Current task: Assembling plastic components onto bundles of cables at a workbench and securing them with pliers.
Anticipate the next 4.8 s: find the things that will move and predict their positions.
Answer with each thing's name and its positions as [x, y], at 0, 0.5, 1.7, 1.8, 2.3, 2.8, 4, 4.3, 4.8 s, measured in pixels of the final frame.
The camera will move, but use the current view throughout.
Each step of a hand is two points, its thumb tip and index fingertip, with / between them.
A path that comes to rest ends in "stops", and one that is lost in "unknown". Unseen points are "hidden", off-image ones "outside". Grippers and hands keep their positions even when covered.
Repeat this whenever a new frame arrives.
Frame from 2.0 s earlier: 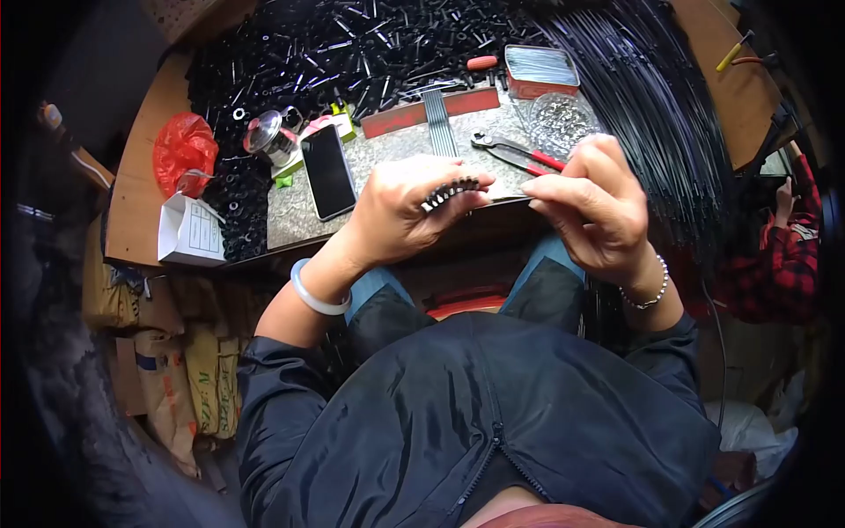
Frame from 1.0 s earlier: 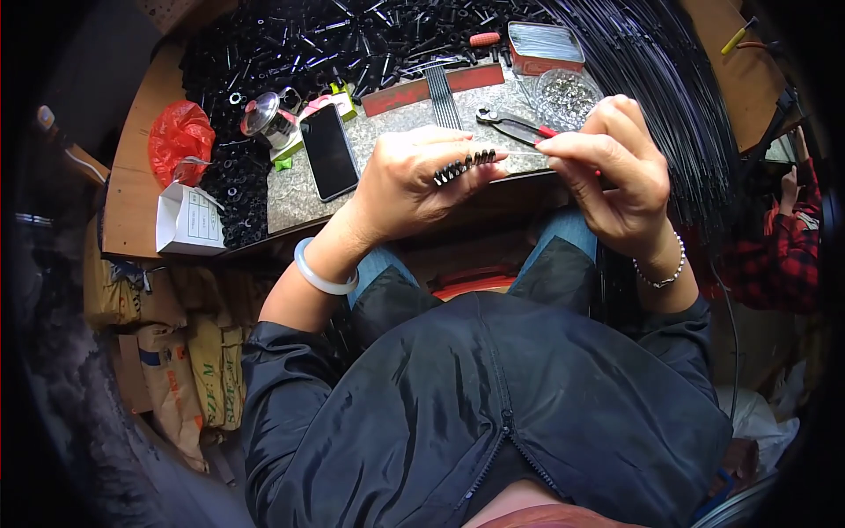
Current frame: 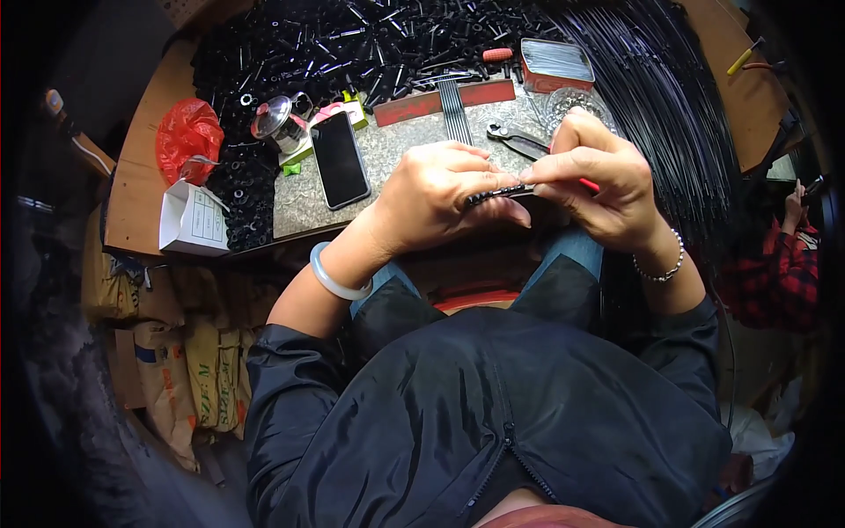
bundle of thin black rods: [462, 152] [463, 152] [538, 239] [511, 258] [482, 284] [490, 258] [500, 317] [505, 315] [505, 325]
thin silver tie wire: [515, 189] [499, 203] hidden hidden hidden hidden [499, 227] [508, 222] [505, 223]
left hand: [511, 212]/[515, 177] [518, 217]/[517, 192] [377, 231]/[373, 246] [357, 240]/[354, 257] [510, 295]/[520, 264] [463, 186]/[496, 118] [385, 91]/[371, 87] [386, 85]/[373, 83] [367, 44]/[362, 51]
right hand: [539, 192]/[530, 176] [513, 242]/[499, 181] [536, 405]/[506, 328] [486, 416]/[507, 367] [457, 250]/[450, 247] [495, 290]/[458, 262] [491, 241]/[487, 252] [495, 237]/[493, 247] [496, 237]/[492, 247]

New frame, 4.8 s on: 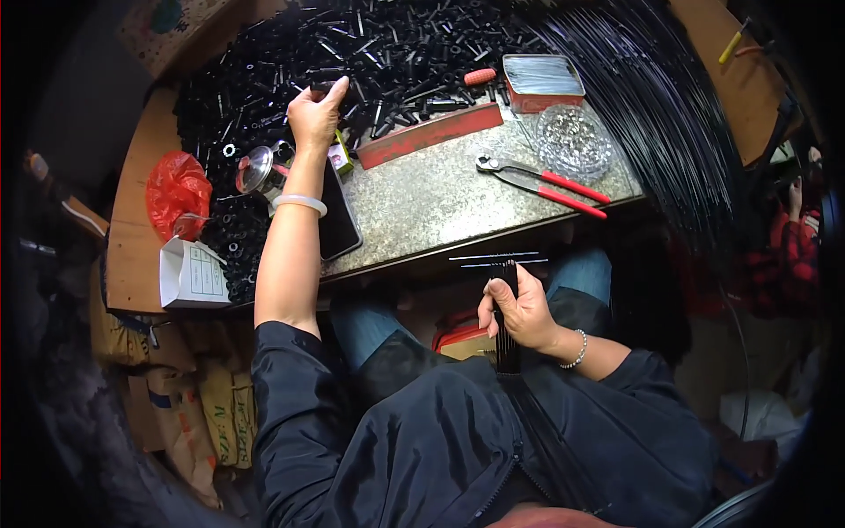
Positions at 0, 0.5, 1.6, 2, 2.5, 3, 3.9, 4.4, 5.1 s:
bundle of thin black rods: [510, 370] [513, 377] [504, 385] [505, 386] [509, 386] stops
black plastic stepped sleeve: hidden hidden [387, 262] [422, 264] [440, 264] [429, 277] [413, 307] [425, 295] [435, 297]
narrow black plastic tube: hidden hidden [403, 256] [445, 253] [473, 253] [469, 267] [467, 280] [466, 274] [472, 280]
thin silver tie wire: [503, 264] [477, 264] [504, 276] [506, 280] [509, 279] [503, 285] [496, 283] stops
left hand: [343, 80]/[339, 86] [377, 132]/[360, 115] [411, 255]/[430, 245] [443, 256]/[465, 249] [472, 257]/[486, 255] [470, 273]/[480, 261] [425, 296]/[468, 270] [472, 299]/[470, 263] [477, 303]/[472, 300]
right hand: [494, 281]/[491, 289] [477, 284]/[474, 256] [494, 304]/[486, 292] [498, 308]/[489, 306] [504, 307]/[492, 307] [491, 316]/[475, 309] [483, 317]/[468, 307] [493, 310]/[474, 306] [501, 306]/[470, 320]

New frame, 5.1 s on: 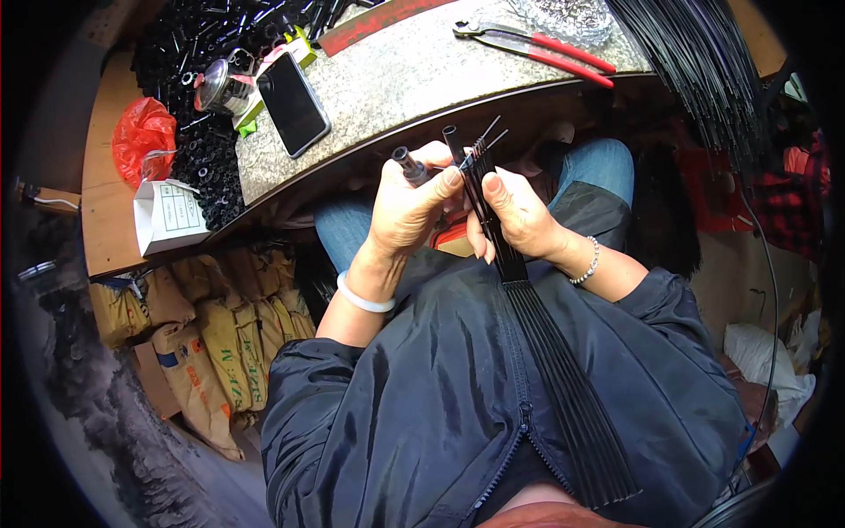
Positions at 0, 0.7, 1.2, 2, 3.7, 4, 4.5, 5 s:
bundle of thin black rods: [515, 281] [516, 282] [515, 280] [515, 278] [515, 277] [515, 278] [511, 275] [502, 254]
black plastic stepped sleeve: [411, 166] [362, 136] [451, 102] [451, 101] [450, 108] [455, 114] [469, 113] [490, 138]
left hand: [463, 168]/[457, 168] [398, 128]/[408, 107] [433, 87]/[469, 90] [440, 93]/[466, 76] [461, 127]/[475, 121] [470, 143]/[479, 118] [482, 171]/[484, 127] [466, 184]/[486, 148]
right hand: [493, 171]/[459, 197] [497, 160]/[475, 219] [500, 158]/[478, 214] [499, 155]/[478, 212] [504, 156]/[479, 213] [505, 158]/[479, 216] [511, 162]/[488, 221] [509, 182]/[478, 215]

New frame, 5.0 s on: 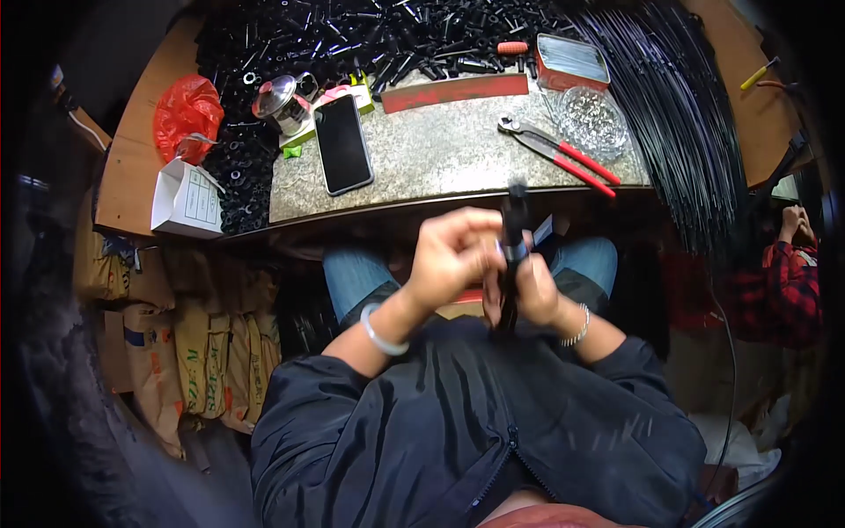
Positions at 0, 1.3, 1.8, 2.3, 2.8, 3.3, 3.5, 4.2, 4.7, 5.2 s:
bundle of thin black rods: [506, 317] [429, 187] [453, 194] [446, 205] stops
black plastic stepped sleeve: [515, 224] [449, 153] [467, 133] [458, 142] [454, 141] [452, 144] [452, 143] [456, 147] [449, 151] [444, 158]
left hand: [494, 257]/[510, 231] [450, 186]/[447, 165] [474, 173]/[464, 151] [459, 181]/[464, 158] [455, 180]/[459, 154] [464, 179]/[452, 157] [462, 180]/[450, 156] [466, 184]/[458, 156] [462, 190]/[455, 159] [454, 201]/[457, 166]
right hand: [523, 261]/[488, 284] [474, 207]/[468, 199] [484, 187]/[476, 185] [473, 194]/[466, 190] [472, 193]/[466, 190] [472, 199]/[469, 191] [473, 196]/[467, 190] [474, 198]/[469, 197] [471, 196]/[465, 189] [482, 194]/[462, 197]

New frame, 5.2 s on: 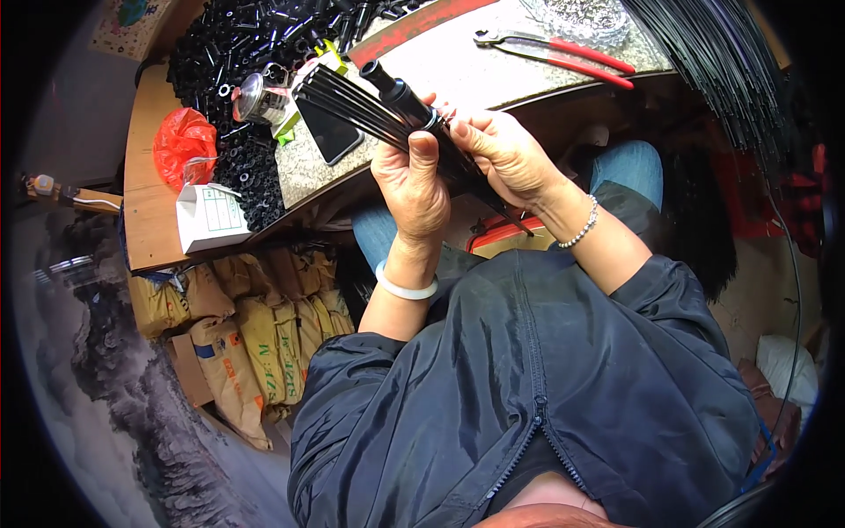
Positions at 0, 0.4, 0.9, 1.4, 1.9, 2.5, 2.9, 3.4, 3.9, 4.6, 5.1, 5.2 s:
bundle of thin black rods: [416, 143] [415, 142] [414, 136] [413, 136] [412, 139] [408, 136] [412, 134] [416, 138] [416, 136] [384, 141] stops
black plastic stepped sleeve: [400, 98] [400, 100] [405, 98] [405, 99] [402, 98] [399, 95] [397, 94] [398, 96] [393, 88] [359, 106] [371, 109] [370, 109]
thin silver tie wire: hidden hidden hidden hidden hidden hidden hidden [445, 121] [434, 115] [407, 139] [414, 136] [416, 138]
left hand: [420, 139]/[421, 101] [408, 142]/[421, 96] [410, 139]/[412, 97] [414, 142]/[414, 99] [409, 141]/[415, 100] [404, 135]/[416, 92] [399, 136]/[408, 93] [403, 140]/[408, 97] [380, 130]/[406, 88] [446, 103]/[456, 79] [438, 107]/[435, 80] [442, 106]/[429, 79]
right hand: [457, 122]/[439, 132] [451, 124]/[443, 134] [452, 133]/[451, 119] [455, 133]/[456, 126] [449, 129]/[443, 121] [447, 133]/[444, 120] [441, 142]/[442, 129] [443, 130]/[441, 130] [436, 136]/[433, 120] [450, 211]/[447, 149] [424, 145]/[434, 120] [429, 142]/[438, 125]

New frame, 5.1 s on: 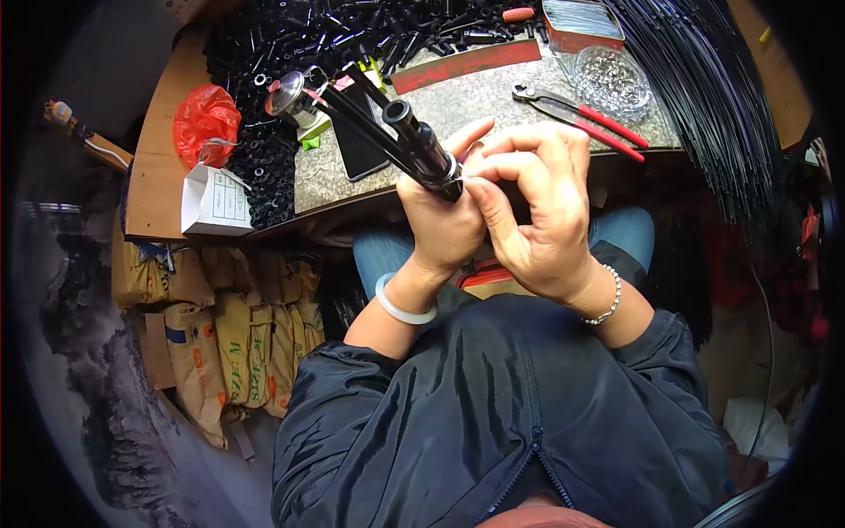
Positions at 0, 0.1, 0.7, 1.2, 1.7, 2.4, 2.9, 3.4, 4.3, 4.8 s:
bundle of thin black rods: [425, 174] [425, 177] [423, 183] [404, 169] [389, 169] [401, 176] [400, 187] [404, 186] [396, 168] [398, 166]
red-handled pliers: [578, 116] [578, 116] [578, 116] [572, 124] [550, 184] [523, 199] [525, 261] [520, 216] [535, 190] [528, 225]
black plastic stepped sleeve: [421, 140] [420, 140] [404, 157] [377, 130] [375, 129] [389, 139] [391, 160] [400, 153] [391, 130] [405, 129]
thin silver tie wire: [459, 176] [459, 177] [459, 185] [429, 156] [413, 152] [425, 167] [431, 191] [437, 185] [431, 158] [425, 169]
left hand: [483, 153]/[485, 128] [488, 154]/[477, 124] [475, 152]/[476, 124] [454, 143]/[452, 113] [436, 149]/[440, 125] [450, 164]/[455, 135] [462, 171]/[473, 155] [463, 171]/[474, 156] [459, 156]/[466, 128] [454, 139]/[466, 123]
right hand: [472, 187]/[486, 166] [475, 184]/[487, 171] [493, 190]/[497, 192] [592, 150]/[607, 146] [580, 220]/[576, 189] [576, 250]/[586, 232] [574, 337]/[540, 307] [556, 263]/[538, 201] [573, 228]/[584, 212] [566, 262]/[564, 260]

